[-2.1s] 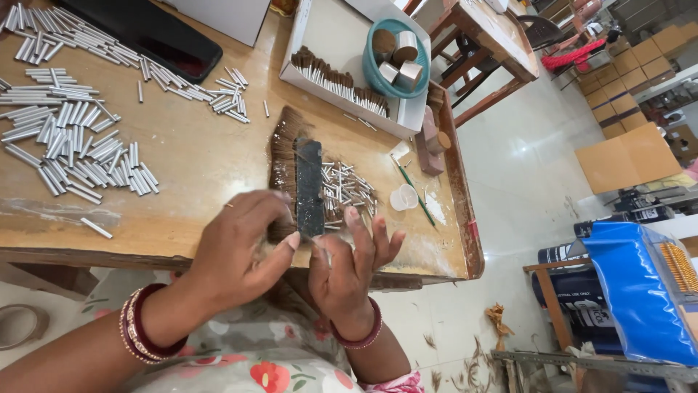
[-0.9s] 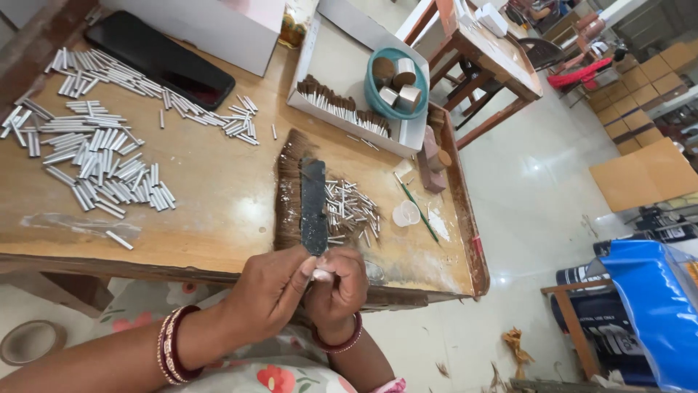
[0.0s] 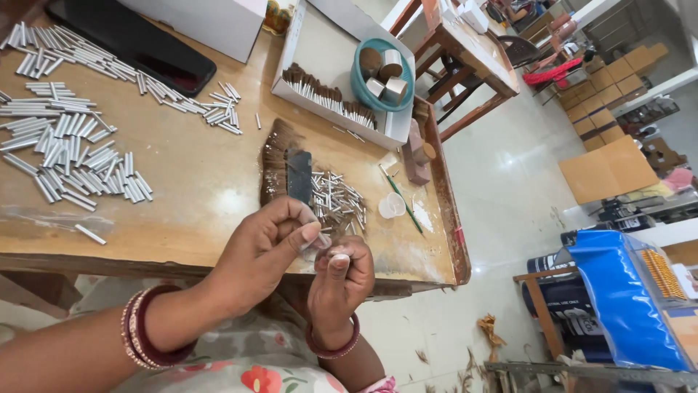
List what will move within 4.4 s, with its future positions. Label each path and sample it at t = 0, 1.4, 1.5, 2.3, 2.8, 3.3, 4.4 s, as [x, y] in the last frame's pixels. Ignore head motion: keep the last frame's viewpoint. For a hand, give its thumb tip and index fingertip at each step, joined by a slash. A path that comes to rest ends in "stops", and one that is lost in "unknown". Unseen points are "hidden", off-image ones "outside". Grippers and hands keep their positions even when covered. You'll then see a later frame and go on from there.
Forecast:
small silver tube: [321, 239] [319, 267] [319, 267] [313, 260] hidden hidden hidden
small tuft of brown bristles: hidden hidden hidden hidden hidden [261, 235] [299, 260]
left hand: [312, 229]/[312, 232] [308, 265]/[307, 268] [308, 267]/[309, 269] [296, 261]/[300, 250] [289, 241]/[277, 185] [259, 252]/[256, 214] [292, 259]/[286, 265]
right hand: [338, 259]/[333, 255] [321, 270]/[330, 268] [319, 268]/[326, 265] [316, 260]/[321, 262] [296, 249]/[304, 241] [272, 239]/[277, 238] [296, 263]/[303, 259]

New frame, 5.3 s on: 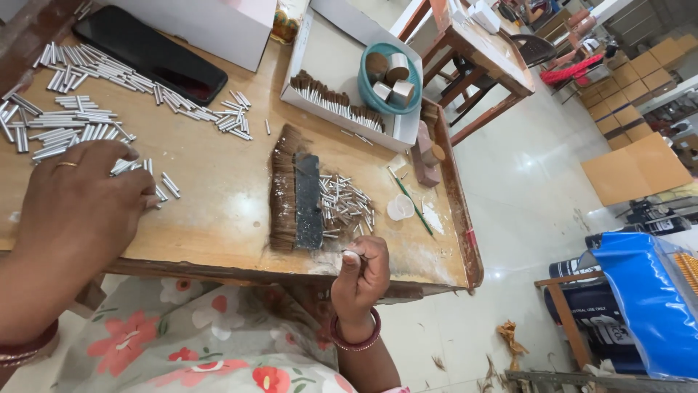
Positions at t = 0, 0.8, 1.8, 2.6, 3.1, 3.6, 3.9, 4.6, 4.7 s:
small silver tube: hidden [250, 224] [325, 264] [324, 275] hidden hidden hidden hidden hidden
small tuft of brown bristles: [360, 257] [348, 256] [331, 270] hidden hidden hidden hidden hidden hidden
small tuft of brown bristles: hidden hidden hidden hidden hidden hidden [273, 231] [281, 242] [283, 244]
left hand: [149, 202]/[144, 189] [230, 228]/[244, 214] [309, 265]/[313, 262] [304, 274]/[313, 269] [285, 265]/[278, 183] [271, 228]/[245, 178] [267, 250]/[266, 215] [292, 256]/[285, 240] [308, 260]/[294, 265]
right hand: [351, 252]/[354, 249] [340, 255]/[341, 253] [322, 271]/[334, 267] [316, 278]/[329, 273] [342, 229]/[352, 218] [291, 264]/[301, 253] [280, 238]/[287, 239] [317, 256]/[325, 249] [317, 264]/[324, 253]

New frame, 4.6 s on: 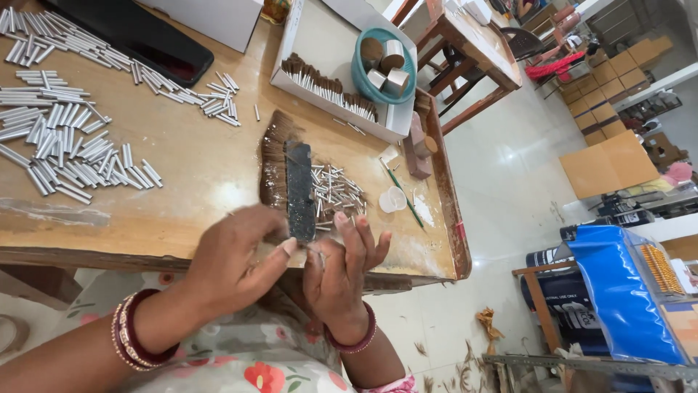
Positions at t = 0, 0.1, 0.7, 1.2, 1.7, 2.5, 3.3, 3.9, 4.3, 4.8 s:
small silver tube: hidden hidden hidden hidden hidden [323, 252] [322, 264] [317, 266] hidden hidden
small tuft of brown bristles: [277, 234] [280, 235] [297, 244] [310, 251] [394, 259] [337, 260] hidden hidden hidden hidden
left hand: [289, 247]/[282, 232] [305, 251]/[291, 256] [287, 251]/[282, 252] [304, 252]/[292, 259] [226, 124]/[226, 122] [310, 243]/[315, 243] [307, 263]/[311, 261] [307, 273]/[308, 267] [278, 245]/[280, 178] [251, 223]/[237, 172]
right hand: [314, 247]/[321, 241] [314, 255]/[320, 244] [302, 273]/[308, 245] [310, 247]/[312, 248] [385, 254]/[383, 248] [342, 266]/[342, 257] [329, 268]/[342, 268] [319, 269]/[328, 269] [306, 245]/[309, 232] [275, 241]/[277, 230]

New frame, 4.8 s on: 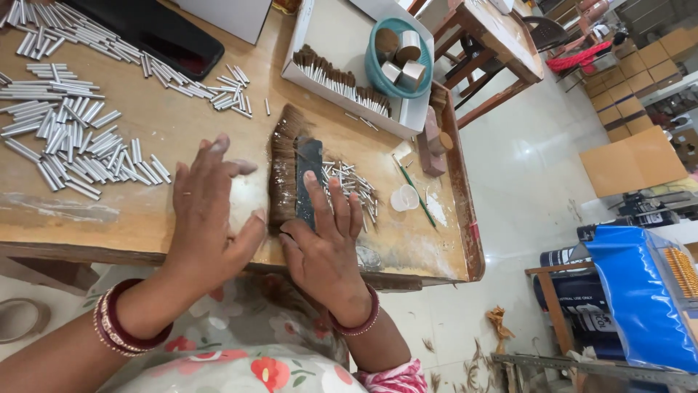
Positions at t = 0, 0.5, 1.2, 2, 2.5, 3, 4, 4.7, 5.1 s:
small silver tube: hidden hidden hidden hidden hidden [321, 231] [322, 256] [322, 264] [318, 264]
small tuft of brown bristles: hidden [279, 222] [310, 256] [315, 248] [364, 247] [338, 243] [334, 263] hidden hidden
left hand: [259, 216]/[246, 164] [277, 234]/[272, 222] [309, 257]/[298, 259] [307, 250]/[297, 259] [105, 106]/[106, 102] [310, 222]/[314, 224] [306, 252]/[312, 249] [308, 263]/[315, 262] [303, 269]/[305, 266]
right hand: [283, 235]/[285, 223] [288, 225]/[291, 215] [321, 254]/[314, 247] [313, 246]/[318, 247] [355, 239]/[356, 237] [336, 252]/[333, 245] [316, 274]/[346, 252] [321, 268]/[334, 266] [320, 271]/[332, 273]

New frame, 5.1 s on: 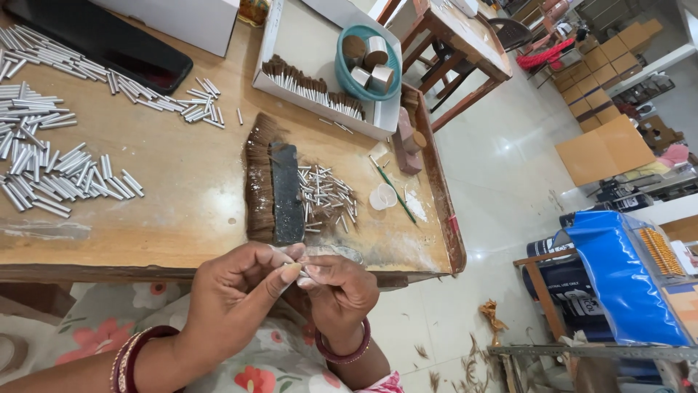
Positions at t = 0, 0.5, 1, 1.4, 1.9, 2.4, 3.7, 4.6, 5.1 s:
small silver tube: [301, 267] [289, 208] stops
small tuft of brown bristles: hidden hidden hidden [258, 227] [259, 227] [292, 256] [335, 245] [323, 260] [318, 267]
left hand: [287, 273]/[289, 271] [261, 244]/[261, 177] [235, 213]/[205, 163] [256, 244]/[251, 219] [259, 236]/[252, 215] [287, 255]/[280, 255] [64, 118]/[66, 105] [293, 244]/[296, 246] [290, 256]/[296, 257]
right hand: [304, 274]/[315, 275] [298, 239]/[305, 222] [268, 250]/[275, 237] [267, 229]/[269, 223] [297, 232]/[300, 226] [302, 253]/[293, 248] [325, 244]/[329, 239] [324, 263]/[327, 254] [307, 276]/[325, 260]

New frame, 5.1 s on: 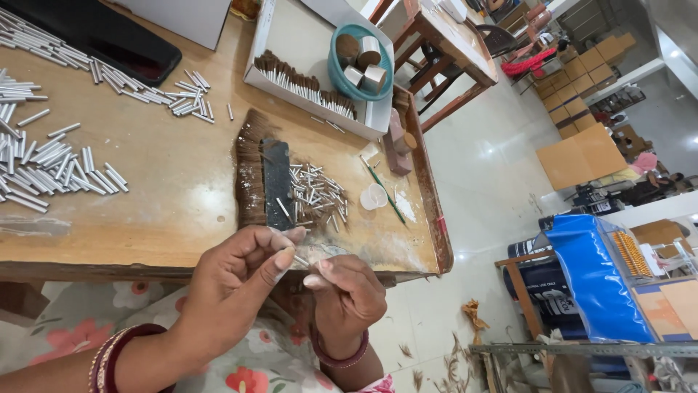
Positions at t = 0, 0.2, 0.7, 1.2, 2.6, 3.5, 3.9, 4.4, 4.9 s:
row of brown bristles: [250, 172] [250, 172] [250, 172] [250, 172] [253, 187] [246, 185] stops
small tuft of brown bristles: hidden hidden hidden hidden hidden hidden [249, 239] [254, 245] [283, 255]
left hand: [285, 256]/[290, 257] [288, 261]/[291, 261] [286, 268]/[294, 268] [256, 245]/[255, 154] [251, 215]/[247, 171] [226, 226]/[213, 188] [250, 254]/[246, 233] [268, 249]/[260, 245] [277, 257]/[266, 264]
right hand: [302, 276]/[320, 260] [315, 266]/[322, 264] [311, 263]/[314, 269] [304, 218]/[313, 201] [286, 237]/[291, 228] [261, 240]/[264, 234] [258, 241]/[263, 232] [293, 254]/[297, 244] [281, 258]/[287, 252]

